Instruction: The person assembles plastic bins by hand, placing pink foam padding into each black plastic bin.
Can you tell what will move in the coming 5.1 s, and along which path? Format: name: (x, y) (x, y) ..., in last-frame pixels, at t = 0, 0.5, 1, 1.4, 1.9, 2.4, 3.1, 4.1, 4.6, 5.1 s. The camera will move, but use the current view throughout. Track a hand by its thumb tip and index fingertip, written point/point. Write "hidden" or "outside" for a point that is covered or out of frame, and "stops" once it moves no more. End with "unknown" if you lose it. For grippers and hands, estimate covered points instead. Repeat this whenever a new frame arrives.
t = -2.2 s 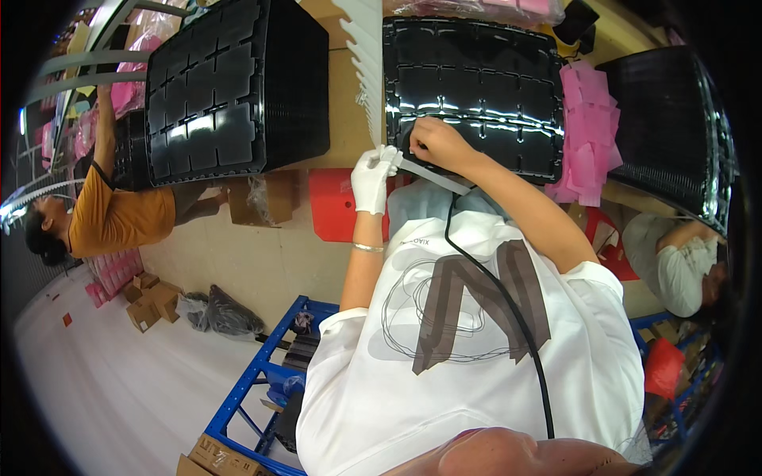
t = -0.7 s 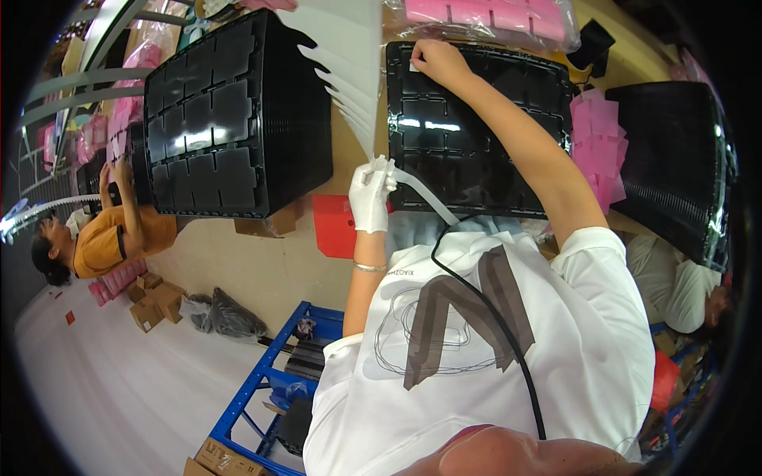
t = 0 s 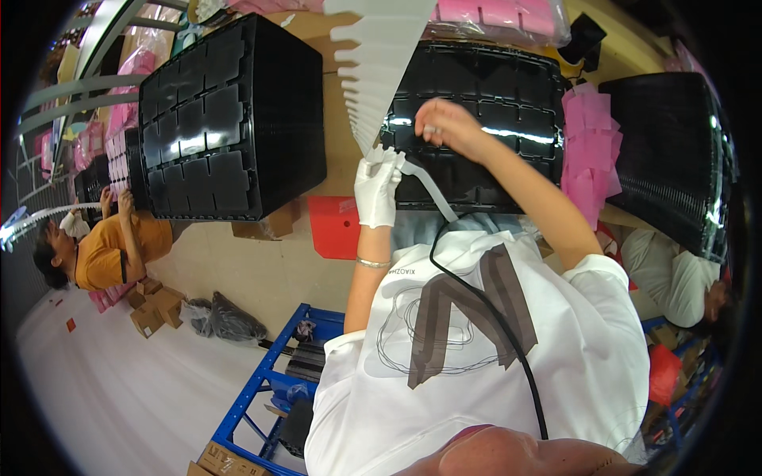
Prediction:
white adhesive tab strip: (373, 86) (301, 48) (317, 138) (318, 137) (330, 115) (342, 125) (352, 113) (323, 163) (321, 158) (321, 154)
left hand: (391, 157)/(384, 152) (416, 143)/(417, 140) (423, 144)/(422, 150) (421, 146)/(421, 151) (425, 156)/(425, 156) (438, 167)/(438, 168) (438, 167)/(437, 168) (423, 194)/(421, 187) (415, 186)/(412, 181) (417, 186)/(412, 183)
right hand: (424, 119)/(420, 121) (496, 114)/(495, 111) (533, 72)/(539, 71) (533, 75)/(538, 74) (531, 71)/(537, 70) (554, 67)/(550, 70) (529, 53)/(533, 60) (537, 192)/(543, 190) stops

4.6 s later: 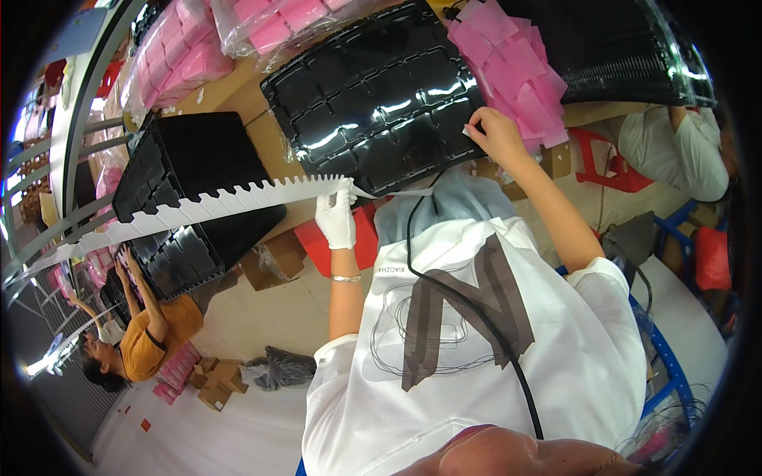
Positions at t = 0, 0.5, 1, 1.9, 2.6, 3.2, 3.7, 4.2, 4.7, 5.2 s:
white adhesive tab strip: (244, 201) (241, 199) (248, 251) (223, 238) (191, 121) stops
pink foam grid sheet: hidden hidden hidden outside (298, 3) outside (313, 22) (359, 56) (376, 59) (341, 75)
left hand: (345, 184)/(342, 181) (347, 183)/(344, 182) (365, 218)/(364, 219) (362, 227)/(353, 232) (286, 113)/(280, 103) (292, 32)/(269, 28) (242, 55)/(251, 56) (276, 127)/(282, 113) (302, 130)/(290, 128) (279, 131)/(279, 130)
right hand: (472, 127)/(478, 124) (469, 128)/(475, 126) (539, 153)/(541, 153) outside outside outside outside/(385, 4) (445, 59)/(447, 59) (463, 76)/(465, 75) (427, 76)/(432, 73)

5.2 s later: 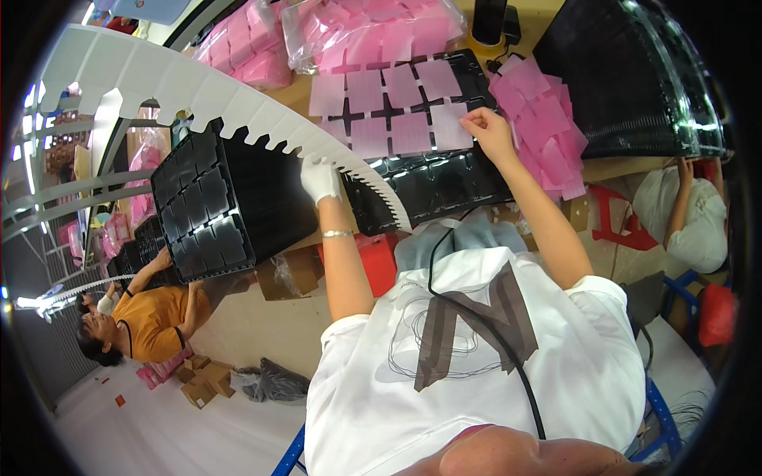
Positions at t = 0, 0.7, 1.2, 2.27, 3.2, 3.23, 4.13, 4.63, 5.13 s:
white adhesive tab strip: (274, 121) (274, 121) (274, 121) (274, 121) (330, 143) (332, 144) (391, 51) (418, 36) (324, 142)
black plastic tray: (417, 143) (417, 143) (417, 143) (417, 143) (415, 139) (414, 141) (126, 279) (187, 217) (195, 207)
pink foam grid sheet: (391, 111) (415, 140) (416, 138) (417, 136) (413, 141) (412, 143) (108, 325) hidden hidden
left hand: (327, 151)/(327, 150) (373, 205)/(363, 212) (353, 169)/(330, 160) (391, 222)/(374, 201) (347, 206)/(349, 203) (349, 204)/(350, 203) (170, 391)/(170, 396) (233, 236)/(229, 241) (352, 217)/(331, 202)
right hand: (465, 123)/(469, 121) (497, 165)/(506, 152) (500, 114)/(501, 103) (494, 202)/(492, 177) (395, 212)/(379, 235) (402, 219)/(388, 244) (455, 169)/(411, 206) (424, 183)/(400, 179) (382, 198)/(384, 192)

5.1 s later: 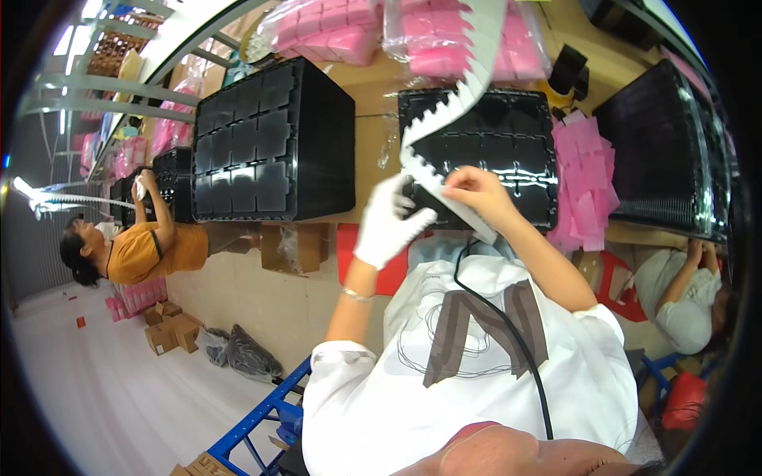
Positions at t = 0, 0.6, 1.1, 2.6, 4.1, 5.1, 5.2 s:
white adhesive tab strip: (429, 124) (384, 149) (402, 173) (389, 178) (407, 180) (435, 137) (434, 136)
left hand: (416, 203)/(400, 183) (431, 214)/(433, 212) (404, 214)/(403, 211) (405, 214)/(404, 211) (399, 215)/(396, 210) (407, 190)/(408, 190) (406, 189)/(407, 190)
right hand: (448, 195)/(450, 191) (442, 230)/(444, 230) (436, 228)/(437, 221) (428, 209)/(431, 207) (431, 214)/(431, 212) (421, 108)/(425, 103) (420, 108)/(425, 103)

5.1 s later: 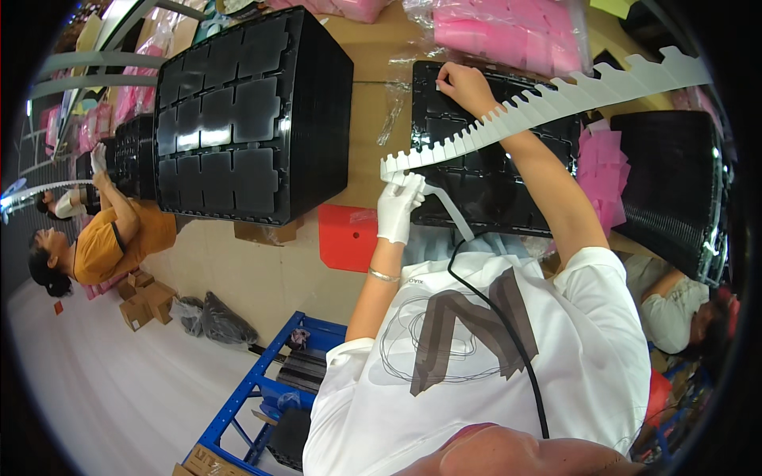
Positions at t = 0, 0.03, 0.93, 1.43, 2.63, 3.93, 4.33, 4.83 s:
white adhesive tab strip: (476, 137) (476, 137) (472, 128) (481, 137) (421, 88) (472, 118) (450, 120) (461, 115)
left hand: (417, 180)/(417, 179) (416, 179)/(417, 179) (423, 180)/(422, 179) (424, 182)/(419, 176) (469, 160)/(470, 165) (495, 193)/(495, 190) (490, 199)/(488, 197) (486, 200)/(485, 196)
right hand: (439, 84)/(444, 79) (438, 83)/(444, 79) (438, 81)/(444, 76) (450, 100)/(453, 100) (557, 103)/(562, 103) (524, 217)/(528, 213) (552, 212)/(557, 210) (551, 208)/(555, 207)

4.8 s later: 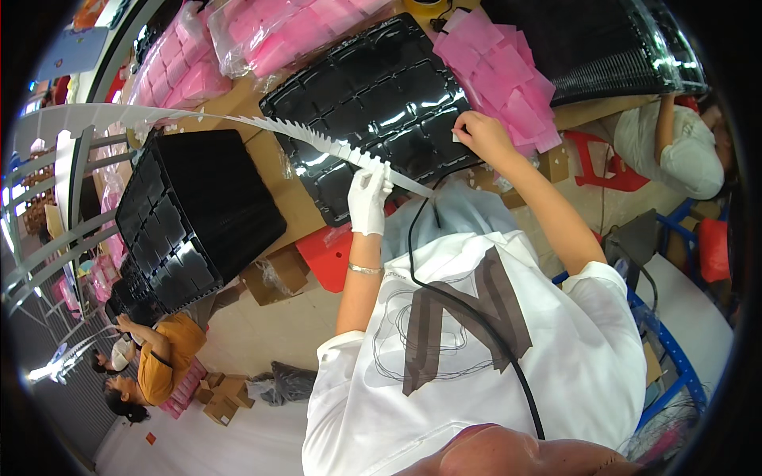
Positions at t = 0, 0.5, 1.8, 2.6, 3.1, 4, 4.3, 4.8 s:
white adhesive tab strip: (286, 129) (287, 132) (237, 97) stops
pink foam grid sheet: hidden hidden (273, 1) (273, 1) (274, 7) (372, 85) (380, 103) (365, 116)
left hand: (379, 171)/(379, 167) (384, 179)/(384, 179) (320, 214)/(318, 209) (335, 172)/(335, 165) (294, 73)/(320, 55) (302, 156)/(339, 135) (316, 160)/(343, 154) (334, 143)/(322, 126)
right hand: (456, 133)/(461, 129) (483, 144)/(487, 146) (553, 181)/(555, 179) (330, 14)/outside outside (414, 114)/(396, 96) (393, 147)/(370, 120) (394, 101)/(388, 85)

